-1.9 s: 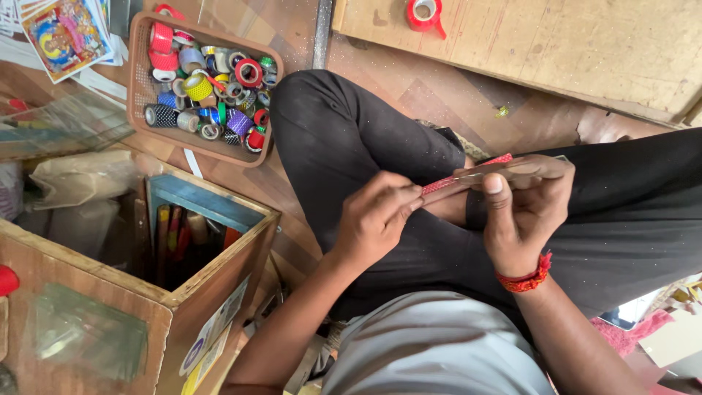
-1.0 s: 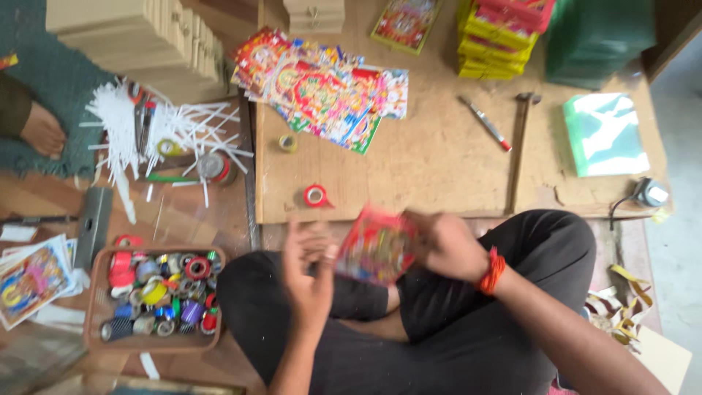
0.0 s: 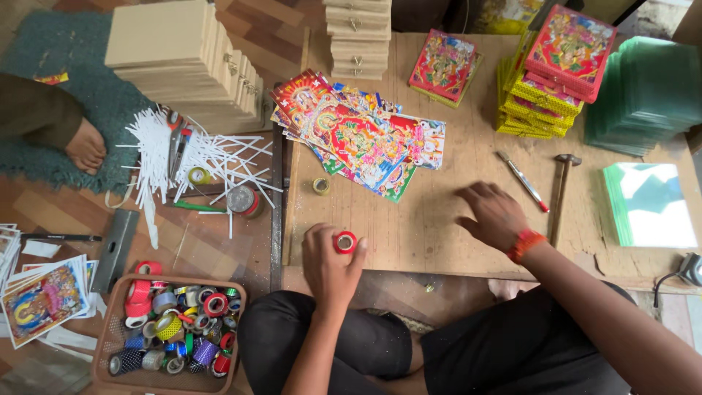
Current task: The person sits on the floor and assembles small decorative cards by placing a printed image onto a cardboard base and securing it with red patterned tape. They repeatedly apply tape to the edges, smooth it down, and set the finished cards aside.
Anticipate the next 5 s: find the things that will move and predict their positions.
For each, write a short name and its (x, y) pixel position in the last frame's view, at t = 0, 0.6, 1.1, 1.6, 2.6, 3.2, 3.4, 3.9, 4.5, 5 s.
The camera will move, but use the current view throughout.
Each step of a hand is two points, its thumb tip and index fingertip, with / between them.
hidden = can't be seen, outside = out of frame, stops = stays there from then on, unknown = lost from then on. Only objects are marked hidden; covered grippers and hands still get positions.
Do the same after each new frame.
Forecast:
red patterned tape roll: (344, 241) (322, 214) (311, 217) stops
tan cardboard base: hidden outside outside (394, 184) (405, 294) (405, 294) (405, 294) (405, 294) (405, 294) (440, 318)
colorful printed deity picture: (356, 139) (356, 139) (356, 139) (356, 139) (353, 141) (417, 168) (408, 202) (421, 244) (407, 247) (404, 252)
colorful printed deity picture: hidden hidden hidden hidden hidden (365, 228) (365, 228) (387, 185) (374, 167) (374, 167)
left hand: (362, 240)/(338, 231) (327, 220)/(314, 193) (255, 208)/(244, 202) (266, 219)/(254, 209) (378, 280)/(373, 273) (374, 279)/(364, 259) (378, 264)/(359, 237) (365, 196)/(355, 174) (371, 260)/(357, 230) (372, 291)/(367, 275)
right hand: (457, 221)/(457, 193) (430, 92)/(439, 72) outside (462, 178)/(465, 172) (378, 164)/(390, 125) (421, 197)/(430, 201) (422, 231)/(428, 235) (420, 275)/(414, 276) (434, 291)/(440, 268) (441, 293)/(439, 280)

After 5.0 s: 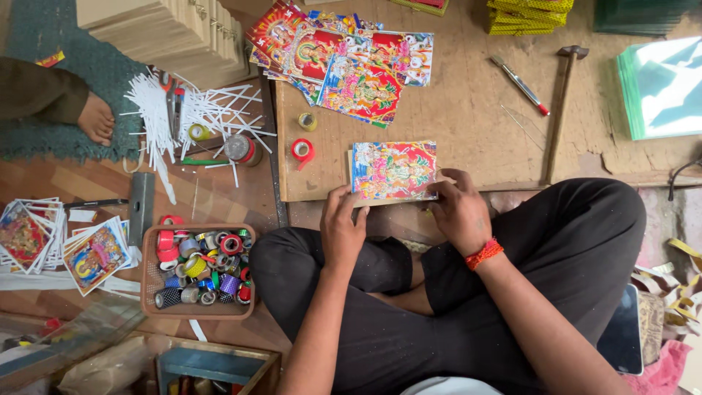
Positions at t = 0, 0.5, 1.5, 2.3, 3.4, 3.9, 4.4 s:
clear glass cover sheet: (669, 88) (669, 88) (669, 88) (669, 88) (670, 91) (508, 129) (384, 172)
left hand: (366, 209)/(359, 195) (365, 209)/(360, 199) (363, 210)/(357, 204) (356, 161)/(352, 153) (349, 217)/(342, 198) (340, 204)/(329, 185) (356, 211)/(344, 184)
right hand: (433, 204)/(430, 191) (434, 205)/(431, 193) (430, 202)/(426, 196) (425, 204)/(424, 198) (608, 145)/(655, 128) (522, 162)/(536, 115) (414, 204)/(400, 164)

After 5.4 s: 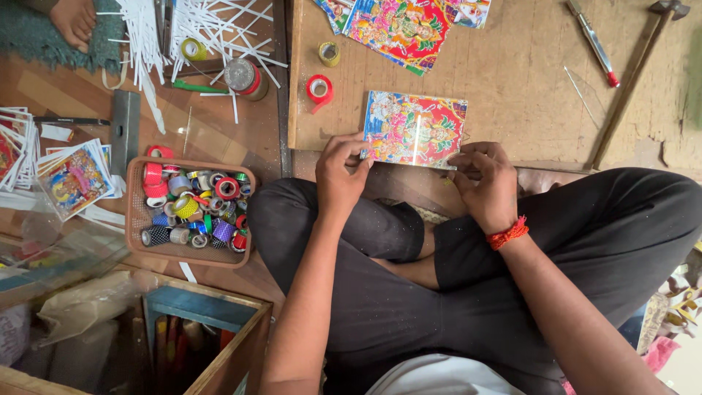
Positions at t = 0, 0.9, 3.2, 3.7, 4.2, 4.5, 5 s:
red patterned tape roll: (319, 89) (319, 89) hidden (452, 176) (467, 195) (466, 184) (468, 177)
left hand: (370, 158)/(367, 144) (373, 94)/(381, 84) unknown
right hand: (451, 173)/(456, 155) (454, 173)/(455, 168) (443, 195)/(443, 164) (454, 193)/(465, 180) (468, 211)/(465, 191) (471, 205)/(459, 177) (472, 202)/(453, 171)

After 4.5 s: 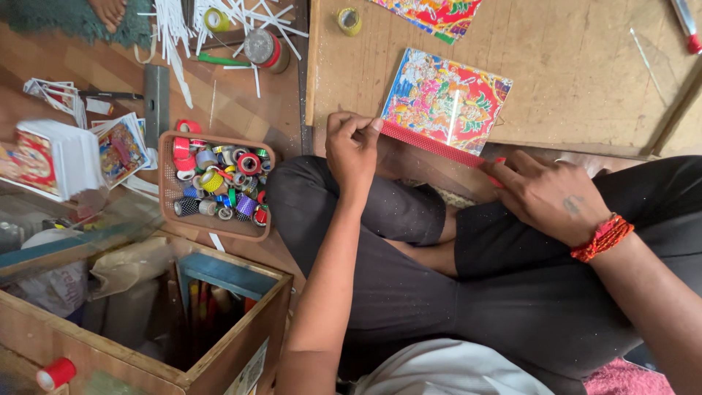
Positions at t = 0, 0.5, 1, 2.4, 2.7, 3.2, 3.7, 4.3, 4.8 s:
red patterned tape roll: (497, 170) (500, 162) (501, 160) (457, 153) (477, 160) stops
colorful printed deity picture: (445, 102) (445, 102) (445, 102) (445, 94) (438, 92) (434, 102) (436, 115) stops
clear glass cover sheet: (448, 103) (448, 103) (448, 103) (446, 94) (439, 92) (435, 101) (437, 115) stops
left hand: (381, 120)/(373, 123) (383, 121)/(373, 122) (382, 121)/(371, 124) (382, 120)/(365, 106) (480, 222)/(473, 155) (413, 185)/(377, 118) (402, 140)/(387, 111) (408, 154)/(400, 133) (409, 153)/(401, 130)
right hand: (500, 193)/(488, 162) (501, 190)/(482, 155) (509, 185)/(481, 154) (484, 141)/(469, 118) (489, 141)/(467, 115) (480, 154)/(462, 129) (476, 153)/(466, 133) (485, 158)/(468, 135) (487, 158)/(467, 136)

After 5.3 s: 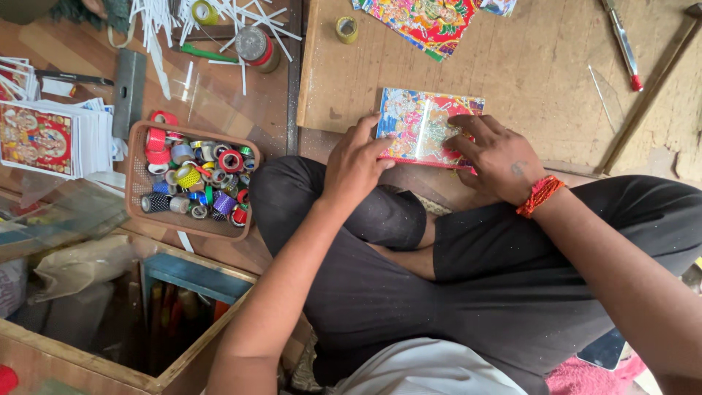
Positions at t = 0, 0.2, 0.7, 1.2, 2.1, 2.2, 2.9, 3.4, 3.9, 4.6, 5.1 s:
red patterned tape roll: (467, 171) (467, 171) (467, 171) (467, 171) (458, 172) (457, 180) (412, 182) (450, 184) (410, 192) (400, 199) (386, 188)
tan cardboard base: hidden hidden hidden hidden hidden hidden hidden hidden (489, 239) (463, 232) (473, 231)
colorful printed deity picture: (429, 128) (426, 128) (442, 128) (425, 134) (440, 211) (440, 221) (469, 239) (488, 252) (489, 244) (470, 241) (474, 243)
clear glass cover sheet: (429, 128) (426, 128) (444, 128) (425, 134) (440, 211) (440, 221) (469, 239) (488, 252) (489, 245) (470, 241) (474, 245)
left hand: (391, 164)/(391, 139) (381, 163)/(390, 140) (366, 164)/(384, 148) (379, 167)/(392, 141) (458, 154)/(430, 168) (457, 168)/(433, 185) (438, 213)/(433, 162) (448, 241)/(465, 154) (465, 238)/(426, 172) (456, 242)/(420, 178) (429, 218)/(399, 164)
right hand: (460, 172)/(450, 144) (454, 175)/(446, 140) (381, 155)/(369, 94) (413, 187)/(410, 178) (465, 230)/(473, 219) (466, 240)/(476, 228) (484, 251)/(492, 240) (496, 260)/(501, 245) (500, 256)/(504, 225) (498, 258)/(496, 238) (542, 269)/(543, 257)

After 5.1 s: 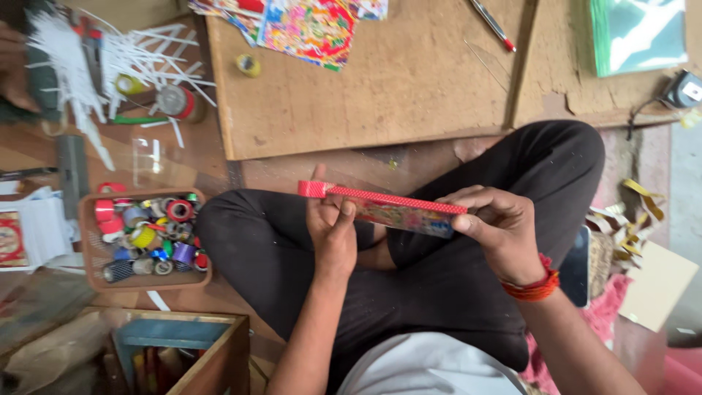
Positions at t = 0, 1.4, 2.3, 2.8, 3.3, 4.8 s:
red patterned tape roll: (313, 189) (310, 196) (338, 183) (368, 183) (378, 198) (396, 180)
colorful printed deity picture: (395, 214) (370, 160) (357, 113) stops
clear glass cover sheet: (395, 215) (370, 160) (357, 113) stops
left hand: (352, 204)/(321, 165) (325, 184)/(324, 174) (307, 185)/(355, 180) (344, 210)/(348, 185) (351, 186)/(349, 189) (319, 152)/(317, 163)
right hand: (454, 219)/(453, 208) (412, 189)/(432, 155) (391, 162)/(383, 149) (366, 198)/(375, 182) (374, 206)/(371, 188) (400, 190)/(382, 167)

